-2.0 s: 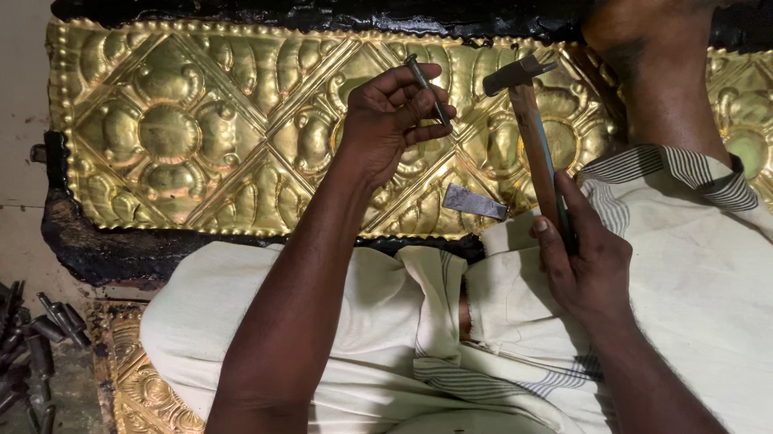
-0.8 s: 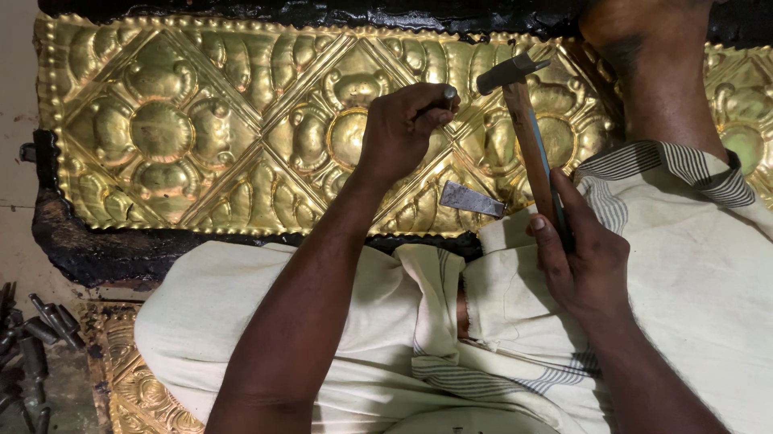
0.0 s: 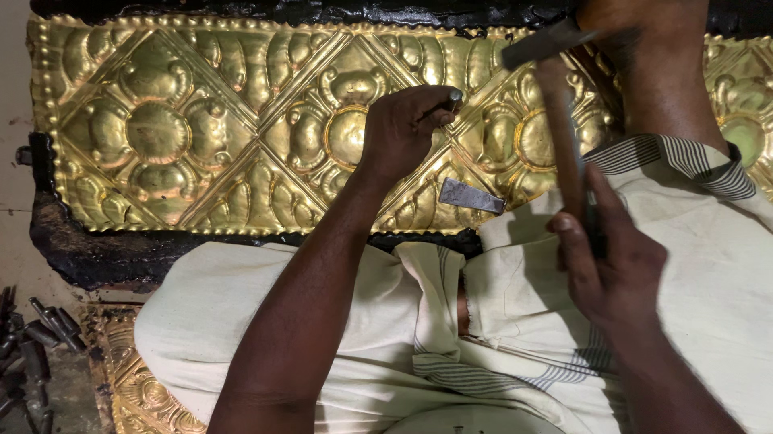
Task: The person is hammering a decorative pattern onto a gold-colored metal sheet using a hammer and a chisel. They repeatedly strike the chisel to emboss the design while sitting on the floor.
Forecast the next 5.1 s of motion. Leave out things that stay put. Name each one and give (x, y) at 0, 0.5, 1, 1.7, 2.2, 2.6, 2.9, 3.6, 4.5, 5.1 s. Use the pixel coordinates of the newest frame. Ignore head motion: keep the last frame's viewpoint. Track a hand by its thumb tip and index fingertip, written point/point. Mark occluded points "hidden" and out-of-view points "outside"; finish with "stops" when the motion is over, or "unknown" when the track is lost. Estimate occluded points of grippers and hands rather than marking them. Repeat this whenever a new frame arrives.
wooden-handled hammer: (560, 121) (557, 127) (744, 234) (509, 131) (509, 129) (635, 89) (635, 100) (521, 116) (520, 112) (743, 75)
slim steel chisel: (447, 102) (442, 100) (444, 101) (442, 103) (442, 102) (444, 98) (431, 88) (432, 96) (434, 93) (438, 90)
left hand: (454, 109)/(454, 96) (444, 103)/(447, 91) (450, 108)/(452, 91) (445, 108)/(453, 95) (445, 105)/(449, 99) (447, 106)/(449, 90) (438, 97)/(439, 81) (445, 98)/(445, 85) stops
right hand: (565, 220)/(594, 168) (566, 225)/(590, 176) (698, 214)/(668, 218) (552, 233)/(556, 184) (562, 230)/(564, 206) (605, 218)/(611, 210) (601, 207)/(642, 145) (564, 209)/(573, 166) (560, 208)/(572, 159) (656, 221)/(716, 183)

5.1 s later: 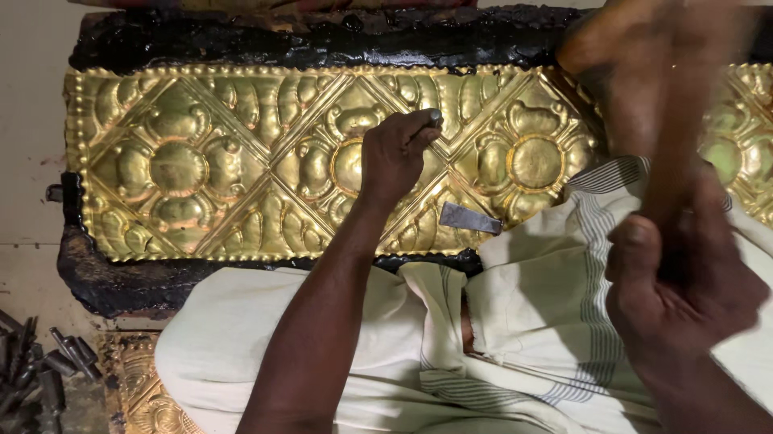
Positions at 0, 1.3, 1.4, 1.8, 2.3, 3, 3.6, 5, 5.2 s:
wooden-handled hammer: (685, 102) (535, 117) (502, 137) (600, 101) (486, 137) (617, 94) (508, 121) (538, 111) (655, 87)
slim steel chisel: (429, 122) (425, 116) (416, 112) stops
left hand: (438, 128)/(434, 114) (431, 122)/(431, 108) (428, 116)/(425, 102) (428, 119)/(430, 105) (431, 123)/(433, 115) (430, 122)/(427, 114) (430, 116)/(426, 101) stops
right hand: (630, 229)/(676, 193) (555, 231)/(570, 183) (543, 222)/(556, 183) (584, 200)/(622, 138) (521, 217)/(520, 164) (576, 212)/(602, 159) (546, 208)/(559, 165) (562, 210)/(586, 149) (636, 209)/(693, 147)

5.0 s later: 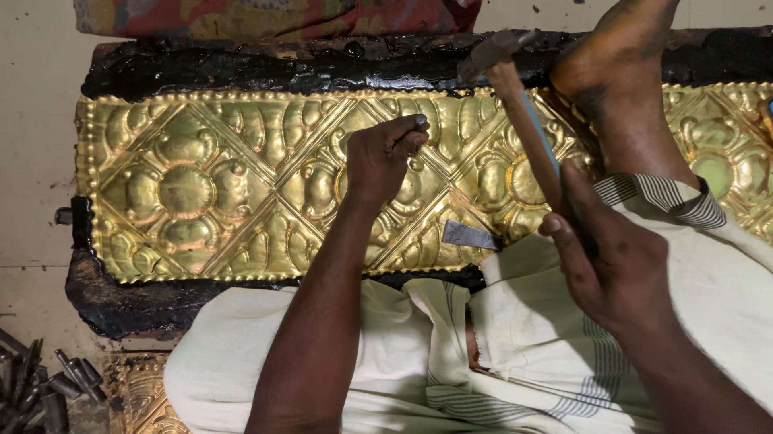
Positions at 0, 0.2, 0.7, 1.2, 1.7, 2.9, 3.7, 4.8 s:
wooden-handled hammer: (529, 127) (637, 104) (637, 108) (497, 137) (496, 136) (615, 106) (645, 100) (567, 81)
right hand: (556, 221)/(576, 162) (625, 219)/(676, 159) (600, 213)/(649, 165) (529, 238)/(526, 187) (537, 224)/(542, 186) (587, 208)/(608, 168) (585, 203)/(605, 163) (582, 185)/(601, 133)

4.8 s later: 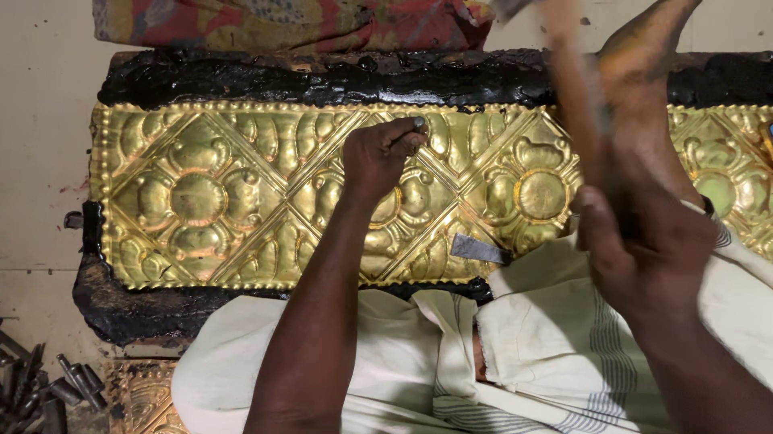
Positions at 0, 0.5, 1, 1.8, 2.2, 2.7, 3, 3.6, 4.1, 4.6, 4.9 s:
wooden-handled hammer: (577, 96) (651, 100) (541, 108) (700, 116) (582, 185) (530, 155) (520, 144) (729, 182) (564, 98) (572, 97) (478, 137)
slim steel chisel: (412, 128) (414, 124) (413, 121) (444, 123) (427, 121) (402, 119) (403, 117) (408, 119) (408, 113) (405, 115) (401, 120)
left hand: (423, 131)/(423, 119) (423, 132)/(422, 120) (421, 127)/(421, 116) (417, 118)/(412, 110) (453, 121)/(448, 111) (411, 125)/(415, 114) (412, 123)/(417, 114) (416, 129)/(418, 124) stops
right hand: (591, 195)/(609, 146) (594, 202)/(615, 166) (560, 206)/(579, 158) (649, 226)/(694, 184) (586, 262)/(603, 223) (546, 236)/(566, 184) (542, 222)/(556, 174) (679, 202)/(637, 217) (576, 210)/(592, 172) (577, 211)/(599, 159) (521, 214)/(521, 169)

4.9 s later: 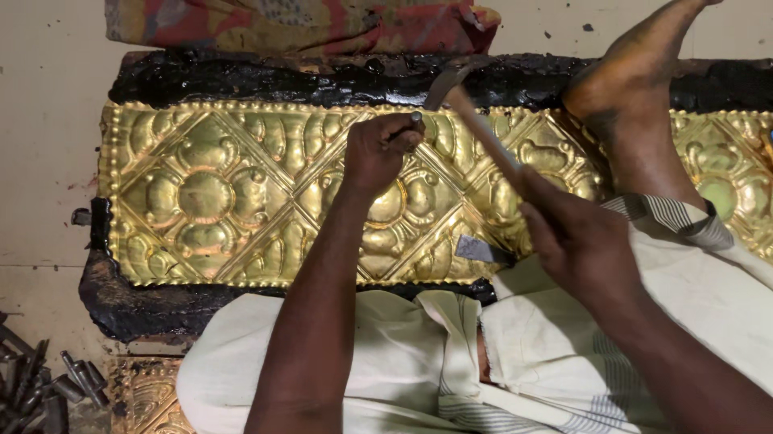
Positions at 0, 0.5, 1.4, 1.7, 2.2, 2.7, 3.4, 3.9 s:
wooden-handled hammer: (486, 139) (582, 97) (541, 112) (645, 103) (463, 139) (574, 96) (558, 77) (610, 83)
left hand: (421, 131)/(420, 126) (418, 132)/(418, 124) (421, 130)/(419, 135) (419, 128)/(419, 128) (417, 123)/(416, 127) (413, 123)/(415, 120) stops
right hand: (528, 215)/(528, 171) (578, 197)/(598, 153) (554, 195)/(567, 152) (581, 195)/(611, 154) (516, 228)/(513, 183) (562, 181)/(598, 118) (564, 166)/(585, 110) (574, 177)/(615, 127)

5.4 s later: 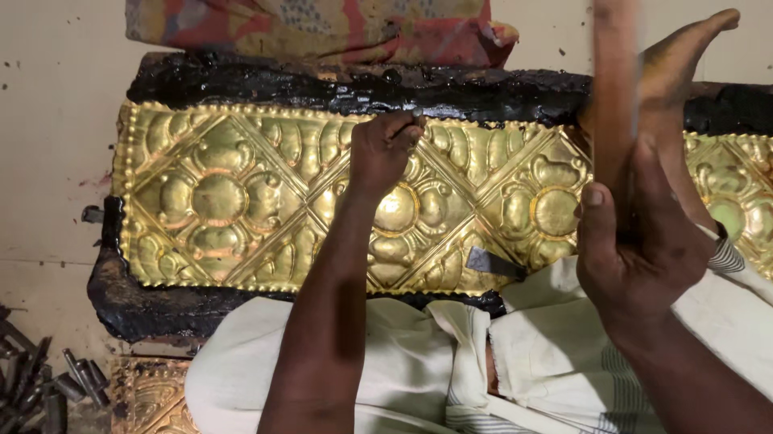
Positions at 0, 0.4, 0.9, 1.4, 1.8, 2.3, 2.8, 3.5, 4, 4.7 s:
wooden-handled hammer: (615, 96) (616, 97) (530, 112) (466, 125) (460, 129) (486, 113) (528, 102) (593, 80) (594, 120) (524, 129)
slim steel chisel: (411, 119) (407, 120) (404, 115) (404, 114) (401, 116) (402, 110) (385, 95) (405, 110) (358, 89) (404, 110)
left hand: (414, 127)/(415, 119) (417, 127)/(416, 120) (412, 119)/(412, 111) (412, 121)/(415, 111) (411, 121)/(412, 117) (411, 114)/(409, 109) (404, 106)/(398, 97) (411, 118)/(411, 113) (362, 84)/(365, 78) (411, 119)/(414, 106)
right hand: (575, 185)/(608, 145) (571, 183)/(592, 139) (545, 187)/(562, 134) (502, 198)/(495, 138) (516, 197)/(513, 145) (522, 186)/(528, 138) (531, 196)/(557, 143) (548, 168)/(585, 112) (584, 212)/(607, 158) (545, 215)/(562, 162)

